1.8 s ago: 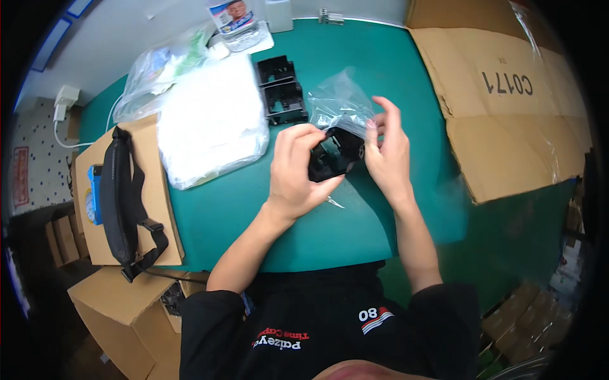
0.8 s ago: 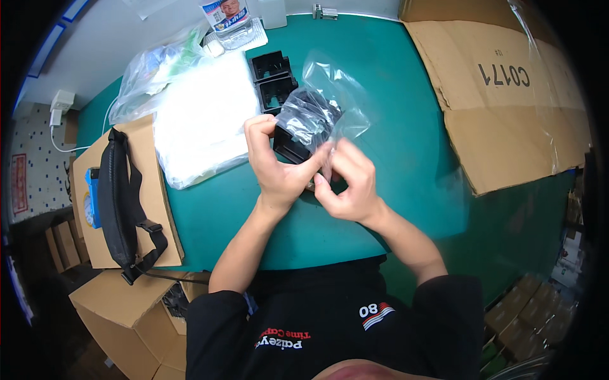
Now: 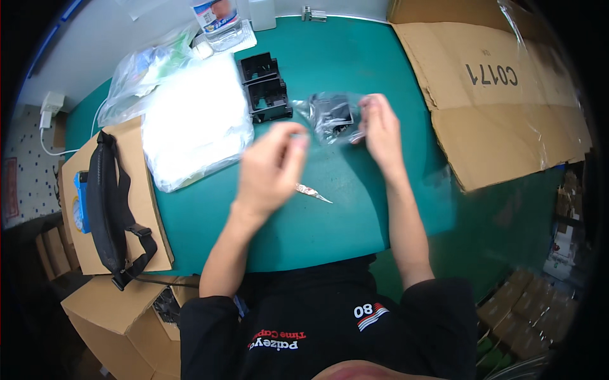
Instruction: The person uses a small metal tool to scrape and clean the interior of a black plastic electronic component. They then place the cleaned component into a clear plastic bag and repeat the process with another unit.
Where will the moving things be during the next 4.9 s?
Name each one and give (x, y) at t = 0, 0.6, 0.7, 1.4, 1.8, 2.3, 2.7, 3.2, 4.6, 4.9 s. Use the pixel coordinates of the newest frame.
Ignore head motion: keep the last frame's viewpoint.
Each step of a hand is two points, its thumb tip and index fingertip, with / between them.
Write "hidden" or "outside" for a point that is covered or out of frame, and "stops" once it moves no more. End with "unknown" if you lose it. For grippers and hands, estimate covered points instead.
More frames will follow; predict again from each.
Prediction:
black plastic housing: (332, 114) (389, 99) (383, 101) stops
clear plastic bag: (333, 118) (396, 97) stops
clear plastic bag: hidden hidden hidden hidden (264, 141) (311, 138) (296, 131) (282, 156) (305, 135) (322, 132)
left hand: (296, 141)/(299, 131) (226, 123)/(218, 129) (225, 124)/(219, 130) (214, 125)/(214, 131) (271, 143)/(273, 140) (274, 141)/(273, 120) (241, 119)/(245, 121) (282, 142)/(271, 152) (273, 144)/(268, 142) (294, 151)/(281, 98)
right hand: (370, 100)/(361, 105) (433, 100)/(448, 92) (407, 106)/(420, 94) (328, 138)/(327, 131) (292, 173)/(309, 113) (334, 112)/(328, 115) (333, 114)/(331, 116) (279, 174)/(289, 166) (340, 138)/(341, 131) (355, 126)/(342, 88)

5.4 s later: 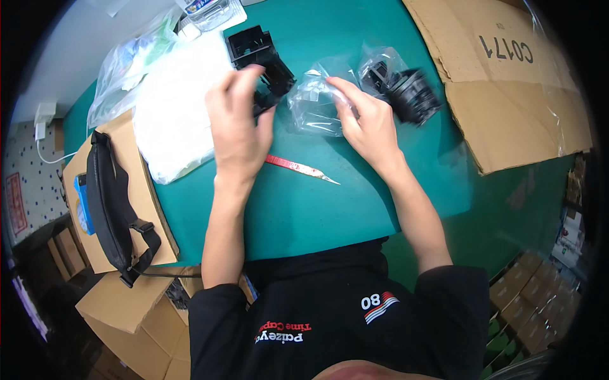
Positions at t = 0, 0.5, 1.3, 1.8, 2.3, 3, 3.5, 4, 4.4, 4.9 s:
black plastic housing: (269, 81) (312, 132) (290, 109) (311, 99) (324, 89) (350, 61) (342, 62) stops
clear plastic bag: (320, 100) (320, 86) (300, 78) (314, 85) (322, 84) (348, 52) stops
clear plastic bag: hidden hidden hidden hidden hidden hidden (262, 198) (299, 119) (291, 177) (291, 117)
left hand: (267, 103)/(257, 68) (300, 153)/(300, 114) (306, 128)/(265, 106) (304, 117)/(289, 101) (292, 108)/(275, 84) (228, 103)/(214, 100) (300, 148)/(300, 125) (272, 116)/(276, 110) (309, 128)/(285, 140) (288, 126)/(270, 140)
right hand: (337, 100)/(332, 81) (338, 95)/(325, 88) (321, 113)/(330, 111) (299, 129)/(310, 94) (362, 70)/(355, 70) (360, 82)/(387, 55) (288, 187)/(297, 100) (327, 95)/(324, 108) (285, 170)/(301, 136) (314, 124)/(321, 97)

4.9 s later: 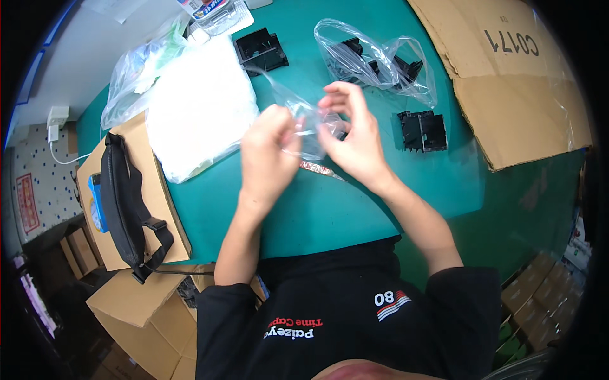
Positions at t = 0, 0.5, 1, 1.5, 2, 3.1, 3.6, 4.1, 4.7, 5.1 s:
black plastic housing: (261, 51) (261, 51) (265, 61) (267, 87) (323, 124) (297, 108) (325, 99) (301, 107) (297, 89) (307, 76)
clear plastic bag: (300, 116) (307, 116) (312, 165) (325, 106) (324, 86) (300, 94) (324, 93) (300, 98) (302, 94) (309, 81)
left hand: (297, 124)/(280, 138) (278, 115)/(264, 86) (265, 81)/(256, 72) (273, 127)/(220, 102) (313, 142)/(304, 104) (313, 118)/(273, 105) (305, 134)/(305, 112) (275, 109)/(268, 99) (269, 105)/(273, 86) (287, 103)/(276, 84)
right hand: (323, 122)/(329, 96) (341, 115)/(338, 106) (326, 145)/(297, 146) (342, 89)/(323, 95) (355, 82)/(321, 90) (307, 135)/(323, 128) (338, 96)/(359, 116) (318, 114)/(333, 117) (346, 121)/(321, 74) (332, 97)/(366, 58)

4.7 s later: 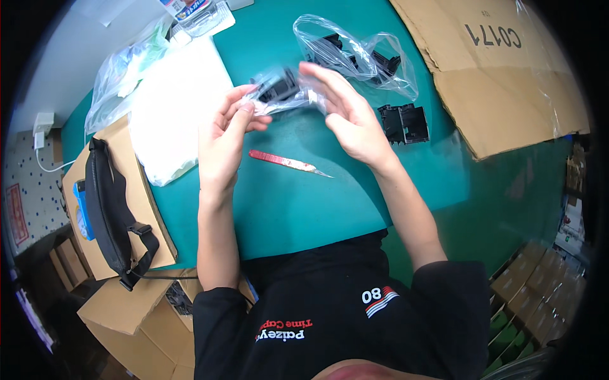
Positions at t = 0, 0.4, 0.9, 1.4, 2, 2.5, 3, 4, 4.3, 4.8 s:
black plastic housing: (384, 66) (384, 66) (384, 66) (384, 66) (384, 66) (384, 66) (384, 66) (376, 63) (334, 84) (342, 90)
black plastic housing: (328, 55) (328, 55) (328, 55) (328, 55) (319, 68) (317, 112) (324, 105) (303, 93) (295, 95) (300, 91)
black plastic housing: (277, 87) (287, 75) (289, 103) (289, 97) (261, 91) (272, 97) (278, 99) (257, 94) (252, 94) (254, 87)
clear plastic bag: (390, 66) (390, 66) (390, 66) (390, 66) (390, 66) (390, 66) (390, 66) (374, 61) (334, 83) (342, 87)
clear plastic bag: (329, 47) (329, 47) (329, 47) (329, 47) (322, 57) (314, 110) (324, 98) (301, 87) (293, 89) (299, 84)
clear plastic bag: (283, 92) (290, 79) (287, 94) (289, 90) (258, 85) (273, 92) (278, 94) (257, 88) (252, 89) (254, 81)
left hand: (250, 104)/(253, 85) (268, 102)/(257, 83) (272, 102)/(259, 84) (292, 118)/(290, 93) (258, 107)/(263, 95) (269, 125)/(279, 105) (307, 132)/(311, 108) (291, 120)/(289, 103) (286, 122)/(284, 104) (289, 115)/(289, 82)
right hand: (327, 117)/(300, 71) (312, 94)/(344, 54) (305, 99)/(310, 94) (299, 109)/(299, 104) (331, 81)/(338, 79) (319, 117)/(322, 97) (328, 107)/(343, 64) (380, 70)/(382, 56) (340, 97)/(334, 93) (335, 90)/(349, 61)

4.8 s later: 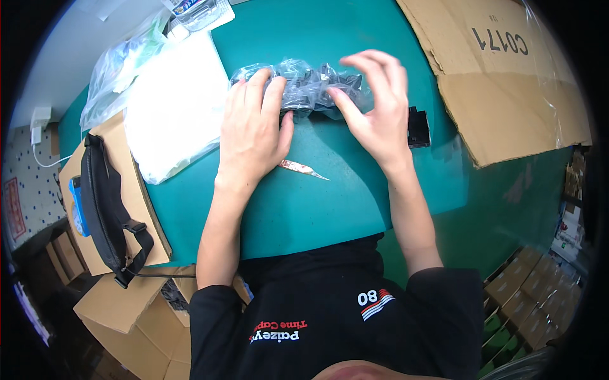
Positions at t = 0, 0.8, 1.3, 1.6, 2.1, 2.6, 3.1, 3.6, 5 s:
black plastic housing: (343, 92) (343, 87) (334, 85) (332, 85) (334, 86) (334, 84) (335, 86) (324, 83) hidden
black plastic housing: (299, 91) (295, 82) (295, 88) (291, 88) (286, 92) (286, 90) (290, 91) (292, 77) hidden
clear plastic bag: (343, 88) (341, 79) (333, 79) (330, 79) (331, 80) (331, 78) (331, 79) (327, 74) hidden
clear plastic bag: (298, 85) (293, 73) (294, 82) (290, 81) (286, 85) (286, 84) (291, 85) (292, 71) hidden
left hand: (286, 115)/(288, 81) (319, 118)/(328, 85) (291, 113)/(276, 73) (303, 122)/(305, 75) (298, 116)/(254, 77) (291, 112)/(252, 91) (299, 126)/(277, 69) (324, 99)/(321, 89) (184, 312)/(188, 310)
right hand: (336, 91)/(351, 62) (336, 105)/(343, 80) (329, 103)/(341, 97) (326, 104)/(336, 99) (323, 104)/(334, 99) (324, 104)/(335, 99) (325, 105)/(335, 100) (341, 89)/(340, 71) (341, 66)/(335, 60)

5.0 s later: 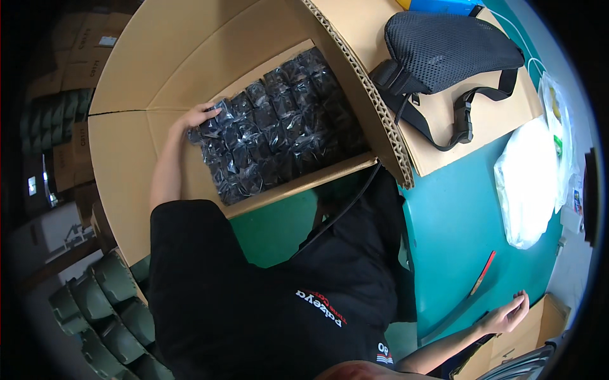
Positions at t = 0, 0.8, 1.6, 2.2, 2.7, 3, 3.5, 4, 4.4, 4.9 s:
black plastic housing: (488, 325) (488, 325) (505, 301) (497, 293) stops
red-handled metal scalpel: (482, 274) (482, 274) (468, 267) (506, 266) (492, 279) (488, 281) (488, 282) (489, 285) (493, 282) (493, 280)
left hand: (220, 110)/(222, 112) (191, 81)/(188, 76) (466, 263)/(475, 260) (505, 267)/(508, 265) (492, 277)/(502, 277) (486, 280)/(495, 278) (487, 282)/(491, 277) (488, 286)/(488, 279) (493, 282)/(495, 274) (494, 277)/(497, 273)
right hand: (522, 298)/(524, 292) (508, 331)/(512, 329) (497, 293)/(516, 294) (478, 292)/(511, 283) (482, 286)/(506, 283) stops

